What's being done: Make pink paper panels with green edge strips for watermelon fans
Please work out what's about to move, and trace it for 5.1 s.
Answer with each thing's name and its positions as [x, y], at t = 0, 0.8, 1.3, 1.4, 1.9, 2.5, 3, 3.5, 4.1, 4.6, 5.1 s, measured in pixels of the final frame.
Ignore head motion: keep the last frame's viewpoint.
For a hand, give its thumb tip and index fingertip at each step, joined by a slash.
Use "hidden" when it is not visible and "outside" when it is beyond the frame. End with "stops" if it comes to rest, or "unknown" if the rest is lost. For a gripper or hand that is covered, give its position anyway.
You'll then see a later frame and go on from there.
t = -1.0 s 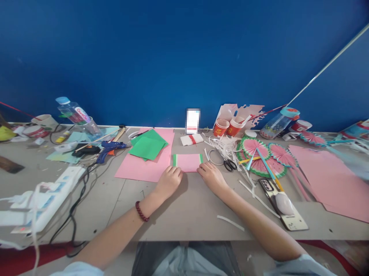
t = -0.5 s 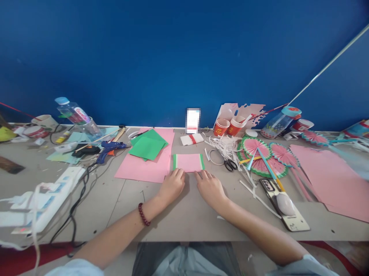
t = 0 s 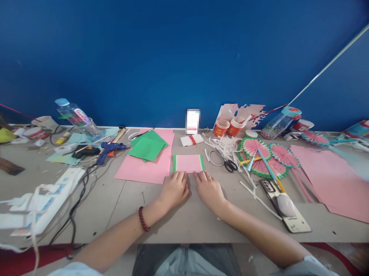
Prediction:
left hand: [185, 185]/[188, 175] [186, 187]/[190, 175] [184, 186]/[187, 178] [183, 184]/[187, 177] [180, 172]/[184, 172] [178, 168]/[182, 169] [176, 164]/[173, 158] [185, 172]/[185, 174] [178, 172]/[184, 169] stops
right hand: [200, 183]/[195, 172] [198, 184]/[193, 172] [199, 184]/[195, 172] [200, 183]/[195, 172] [201, 174]/[199, 173] [201, 169]/[199, 171] [202, 167]/[200, 171] [191, 180]/[188, 176] [204, 172]/[199, 167] [208, 166]/[202, 165] [207, 164]/[201, 164]

